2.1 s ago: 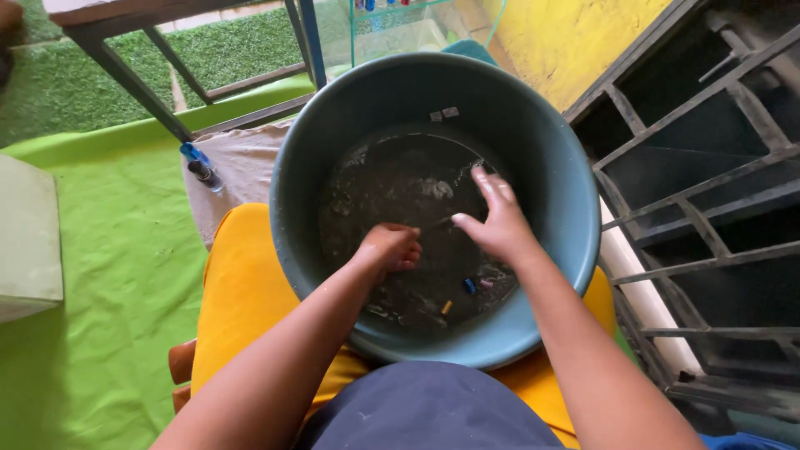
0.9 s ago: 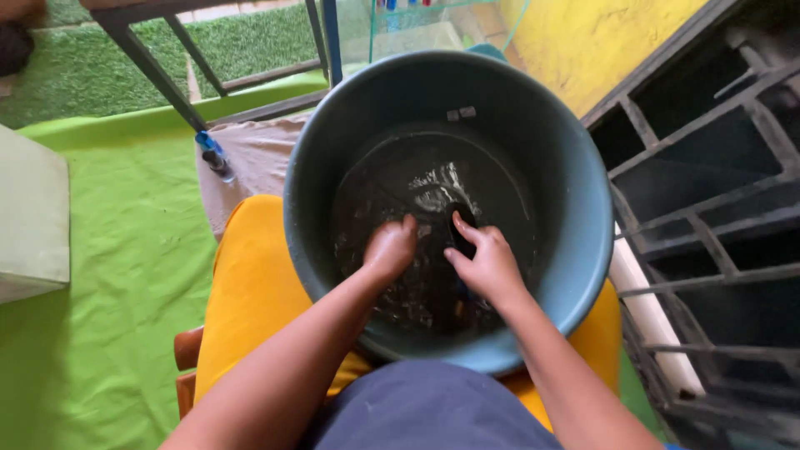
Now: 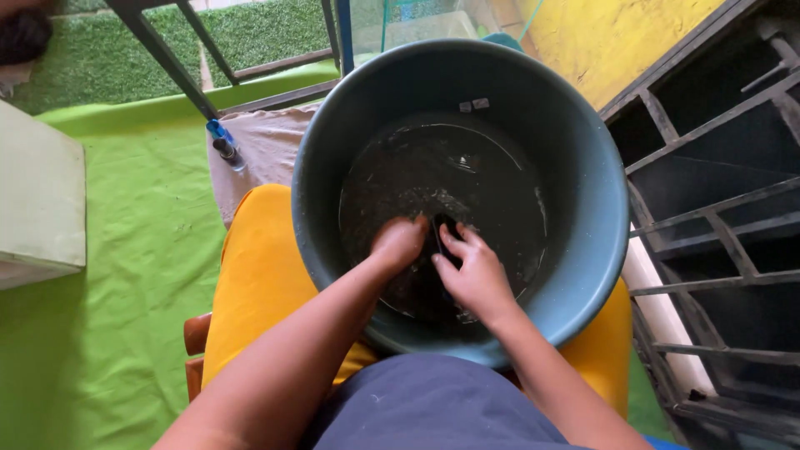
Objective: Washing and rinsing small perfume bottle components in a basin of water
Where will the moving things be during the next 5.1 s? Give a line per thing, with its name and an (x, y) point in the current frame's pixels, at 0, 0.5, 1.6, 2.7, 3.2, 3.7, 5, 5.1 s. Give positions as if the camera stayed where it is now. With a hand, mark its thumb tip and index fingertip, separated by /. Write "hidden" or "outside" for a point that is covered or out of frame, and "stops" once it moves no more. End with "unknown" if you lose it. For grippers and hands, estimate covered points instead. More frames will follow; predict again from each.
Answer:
black scrub brush with blue bristles: (448, 243) (451, 246) (470, 239) (435, 248) (435, 248) (435, 248) (451, 226) (488, 206)
left hand: (428, 212)/(419, 236) (414, 224)/(409, 220) (441, 228)/(425, 249) (428, 205)/(427, 199) (407, 199)/(425, 210) (422, 212)/(424, 207) (410, 214)/(408, 207) (412, 211)/(412, 209)
right hand: (436, 258)/(438, 230) (447, 247)/(448, 223) (469, 226)/(471, 217) (548, 207)/(543, 208) (430, 159)/(432, 207) (538, 206)/(537, 210) (443, 247)/(466, 195) (464, 232)/(508, 180)

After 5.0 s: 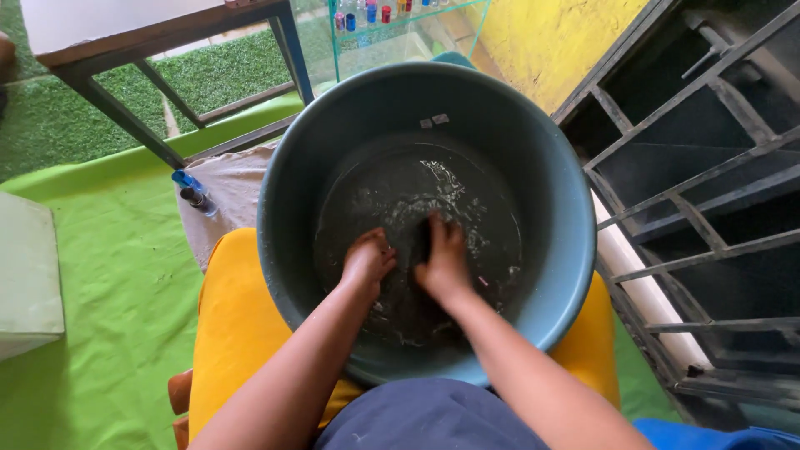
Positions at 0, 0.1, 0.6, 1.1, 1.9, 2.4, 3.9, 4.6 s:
black scrub brush with blue bristles: (422, 244) (454, 220) (402, 238) (405, 242) (418, 233) (415, 237) (412, 250) (410, 252)
left hand: (384, 236)/(382, 229) (385, 233)/(386, 230) (368, 215)/(407, 218) (344, 203)/(415, 216) (344, 209)/(408, 222) (348, 204)/(414, 218) (389, 227)/(405, 235) (396, 227)/(403, 235)
right hand: (420, 265)/(435, 210) (437, 248)/(471, 192) (425, 259)/(384, 226) (416, 251)/(383, 235) (436, 248)/(406, 213) (439, 258)/(404, 218) (396, 283)/(414, 216) (402, 289)/(411, 218)

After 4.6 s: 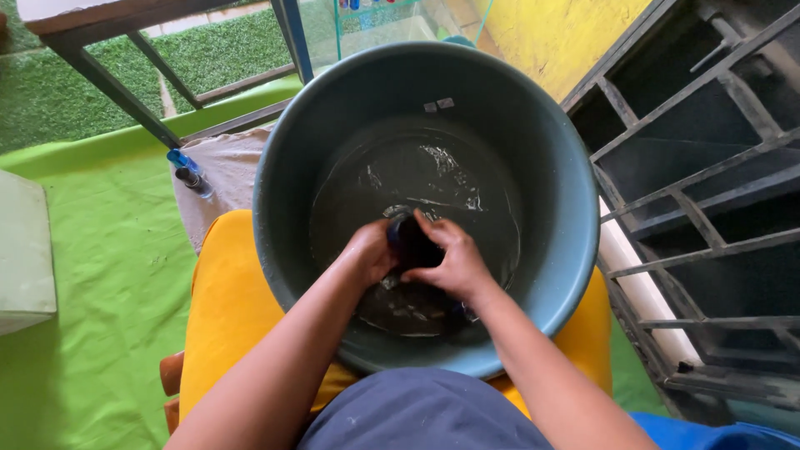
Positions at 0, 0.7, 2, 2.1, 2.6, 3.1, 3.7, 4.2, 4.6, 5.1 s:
black scrub brush with blue bristles: (414, 244) (421, 245) (436, 260) (437, 254) (438, 252) (438, 235) (443, 224) (442, 223) (435, 231) (479, 223)
left hand: (399, 218)/(406, 227) (404, 219)/(414, 227) (404, 223)/(413, 233) (405, 228)/(414, 237) (407, 232)/(417, 229) (416, 239)/(410, 227) (409, 218)/(407, 207) (394, 210)/(407, 216) (402, 214)/(415, 224) (389, 229)/(390, 221)
right hand: (404, 281)/(415, 209) (410, 274)/(418, 215) (405, 256)/(417, 222) (410, 248)/(428, 217) (415, 258)/(427, 219) (418, 253)/(434, 206) (429, 244)/(439, 193) (424, 249)/(436, 193) (424, 253)/(423, 202) (471, 247)/(496, 197)

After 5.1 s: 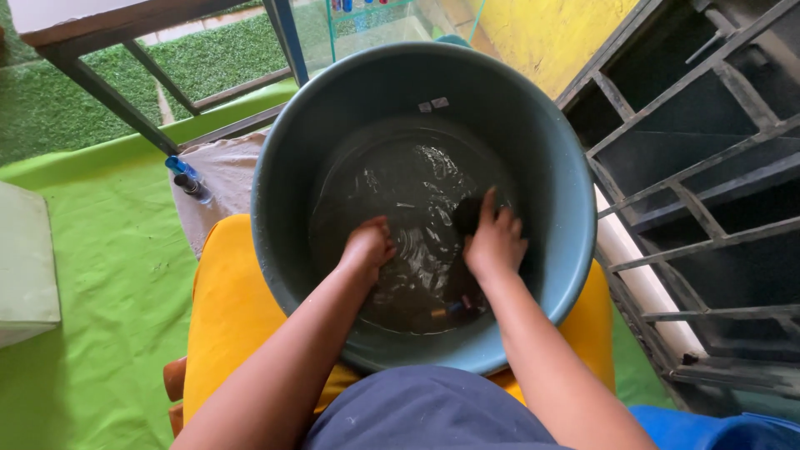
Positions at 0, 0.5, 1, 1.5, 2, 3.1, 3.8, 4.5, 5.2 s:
black scrub brush with blue bristles: (470, 217) (418, 232) (420, 246) (439, 236) (394, 257) stops
left hand: (385, 228)/(386, 219) (387, 220)/(399, 235) (399, 236)/(398, 240) (402, 223)/(408, 233) (386, 211)/(397, 217) (422, 223)/(413, 224) (411, 278)/(385, 217) (415, 288)/(385, 216) (414, 290)/(384, 215)
right hand: (467, 243)/(490, 192) (415, 263)/(416, 210) (408, 250)/(423, 222) (422, 227)/(443, 209) (477, 204)/(476, 199) (417, 252)/(424, 225) (454, 282)/(456, 269) (449, 287)/(450, 278) (437, 267)/(443, 257)

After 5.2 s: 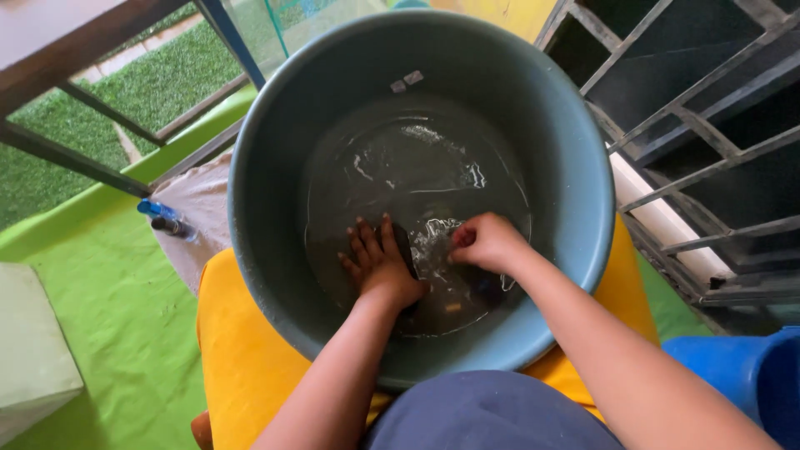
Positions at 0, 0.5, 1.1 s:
small clear perfume bottle part: hidden (441, 230) (435, 261)
right hand: (449, 258)/(453, 246) (437, 245)/(439, 235) (437, 263)/(434, 254)

